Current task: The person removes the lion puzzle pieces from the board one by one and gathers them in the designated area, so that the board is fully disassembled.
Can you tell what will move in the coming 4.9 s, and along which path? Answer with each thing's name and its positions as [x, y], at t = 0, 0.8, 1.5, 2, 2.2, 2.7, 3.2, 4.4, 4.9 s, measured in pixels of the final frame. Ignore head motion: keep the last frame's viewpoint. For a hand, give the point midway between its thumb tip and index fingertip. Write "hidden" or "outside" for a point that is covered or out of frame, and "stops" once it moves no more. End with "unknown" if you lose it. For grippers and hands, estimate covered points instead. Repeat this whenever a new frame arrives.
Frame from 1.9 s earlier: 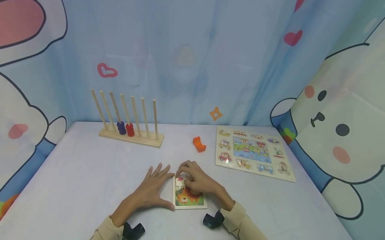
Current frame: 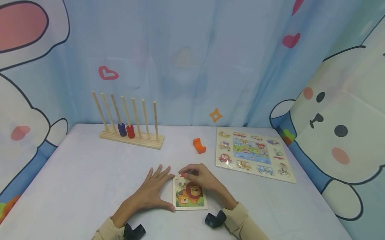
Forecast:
puzzle piece with pink bird: [183, 177] [213, 178] [212, 181] [212, 181] [212, 182] hidden hidden hidden hidden
right hand: [193, 172] [223, 172] [221, 176] [222, 175] [222, 176] [214, 171] [196, 181] stops

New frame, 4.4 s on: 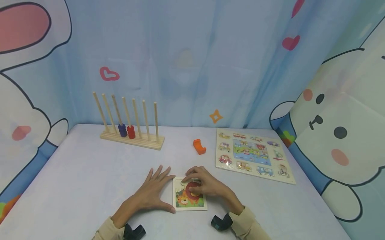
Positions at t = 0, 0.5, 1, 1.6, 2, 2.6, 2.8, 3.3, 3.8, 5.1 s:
cream puzzle piece with mane edge: [189, 183] [189, 183] [189, 183] [190, 182] [190, 179] [221, 174] [225, 177] [224, 181] stops
right hand: [196, 184] [196, 184] [198, 181] [198, 181] [200, 177] [229, 172] [234, 175] [234, 179] stops

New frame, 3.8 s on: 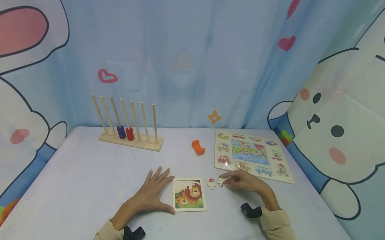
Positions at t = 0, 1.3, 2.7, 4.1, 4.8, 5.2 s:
right hand: [233, 179] [233, 180] [204, 185] [205, 187] [206, 183] [206, 182]

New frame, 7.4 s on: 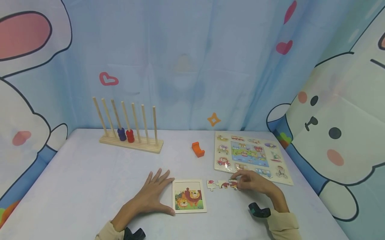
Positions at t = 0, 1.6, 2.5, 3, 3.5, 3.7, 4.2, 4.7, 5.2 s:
right hand: [243, 180] [242, 169] [195, 186] [195, 188] [194, 190] [195, 191] [195, 192] [194, 191] [193, 188]

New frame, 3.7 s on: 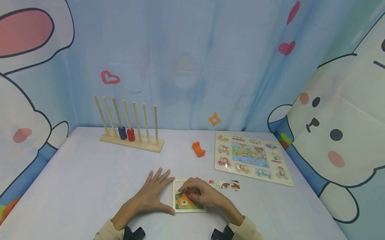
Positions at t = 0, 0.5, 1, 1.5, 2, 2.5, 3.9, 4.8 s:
puzzle piece with green leaves: [179, 195] [179, 195] [180, 195] [180, 194] [180, 194] [180, 194] [215, 194] [214, 194]
right hand: [195, 191] [195, 192] [194, 191] [194, 188] [192, 189] [193, 189] [227, 188] [225, 189]

